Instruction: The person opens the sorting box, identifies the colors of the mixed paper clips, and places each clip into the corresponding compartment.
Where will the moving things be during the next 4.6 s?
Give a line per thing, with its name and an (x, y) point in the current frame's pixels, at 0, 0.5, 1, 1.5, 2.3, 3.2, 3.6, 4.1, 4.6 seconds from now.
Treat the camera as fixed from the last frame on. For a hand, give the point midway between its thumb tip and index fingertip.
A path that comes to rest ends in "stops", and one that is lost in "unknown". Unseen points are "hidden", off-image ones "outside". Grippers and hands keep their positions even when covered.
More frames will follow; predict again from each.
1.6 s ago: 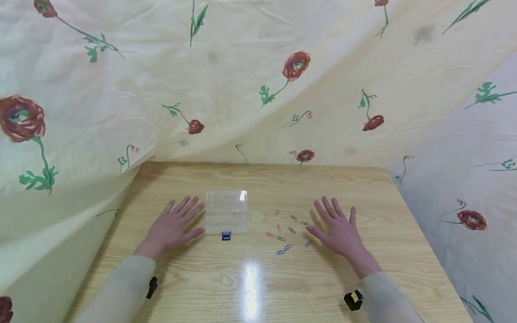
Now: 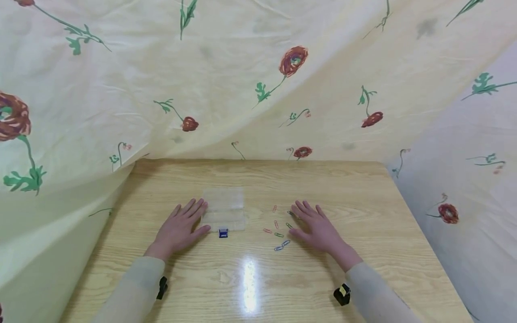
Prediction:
green paper clip: (302, 221) (302, 221) (302, 221) (302, 221) (302, 218) (300, 220) (298, 222) (297, 221) (269, 214)
right hand: (300, 218) (301, 213) (313, 217) (313, 218) (310, 218) (307, 223) (306, 225) (305, 223) (278, 215)

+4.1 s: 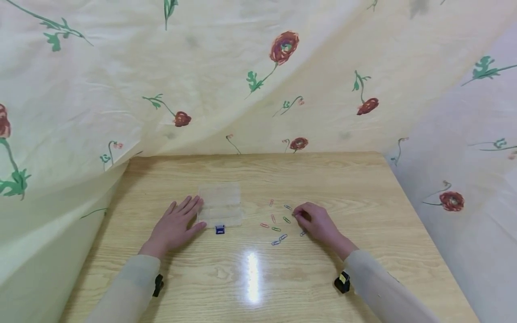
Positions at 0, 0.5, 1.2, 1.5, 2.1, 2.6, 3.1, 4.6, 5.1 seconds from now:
green paper clip: (295, 214) (266, 209) (236, 208) stops
right hand: (303, 215) (275, 208) (244, 209) (247, 210) (286, 216) (309, 221) (312, 225) (313, 232) (313, 233)

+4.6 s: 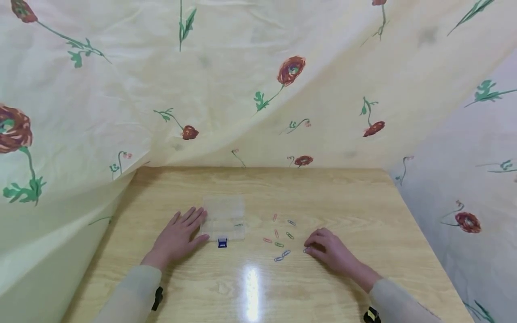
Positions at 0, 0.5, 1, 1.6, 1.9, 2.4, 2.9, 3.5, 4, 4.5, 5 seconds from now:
blue paper clip: (306, 249) (306, 250) (307, 251) (306, 251) (304, 248) (286, 224) (255, 214) (235, 219) (226, 226) (228, 232) (228, 232)
right hand: (314, 250) (314, 251) (315, 251) (315, 252) (313, 248) (295, 225) (264, 215) (244, 220) (233, 223) (252, 219) (286, 218)

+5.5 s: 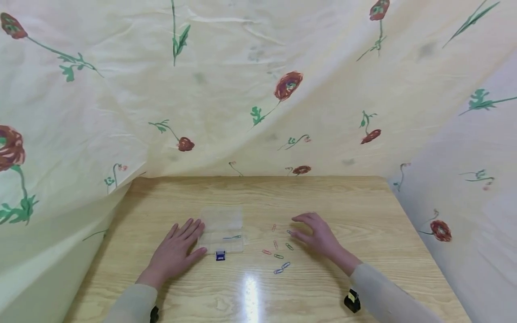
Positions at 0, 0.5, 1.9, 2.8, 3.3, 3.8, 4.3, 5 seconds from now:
blue paper clip: (290, 231) (290, 231) (287, 237) (283, 251) (282, 253) (282, 248) (260, 231) (217, 236)
right hand: (300, 227) (299, 232) (296, 239) (291, 255) (290, 257) (290, 252) (267, 235) (225, 238)

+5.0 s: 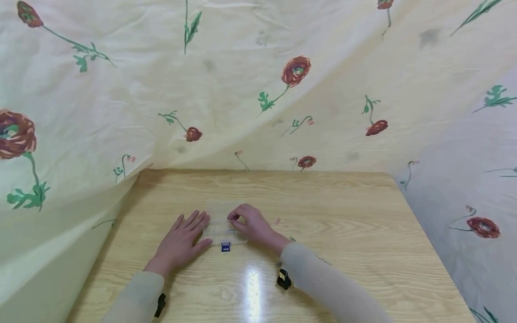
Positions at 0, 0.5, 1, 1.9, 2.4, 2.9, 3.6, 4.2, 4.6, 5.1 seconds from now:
green paper clip: (292, 240) (292, 240) (292, 240) (292, 240) (292, 240) (296, 232) (292, 236) (262, 223) (240, 225) (247, 223)
right hand: (238, 221) (240, 222) (273, 220) (305, 228) (305, 233) (304, 235) (303, 237) (272, 225) (250, 226) (255, 226)

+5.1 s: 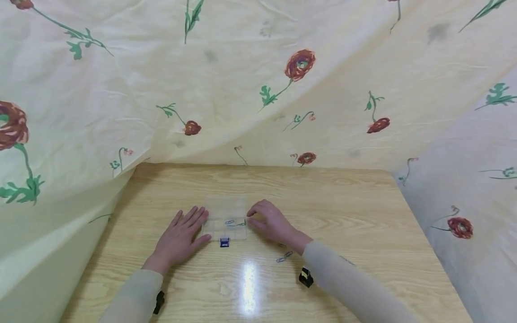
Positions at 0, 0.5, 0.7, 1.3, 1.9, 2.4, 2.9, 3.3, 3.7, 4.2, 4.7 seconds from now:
blue paper clip: (288, 255) (288, 255) (288, 255) (288, 255) (288, 255) (293, 245) (291, 248) (286, 234) (261, 216) (234, 215) (234, 217)
right hand: (257, 220) (292, 220) (298, 224) (303, 234) (303, 244) (302, 245) (302, 247) (298, 235) (271, 217) (245, 216) (246, 214)

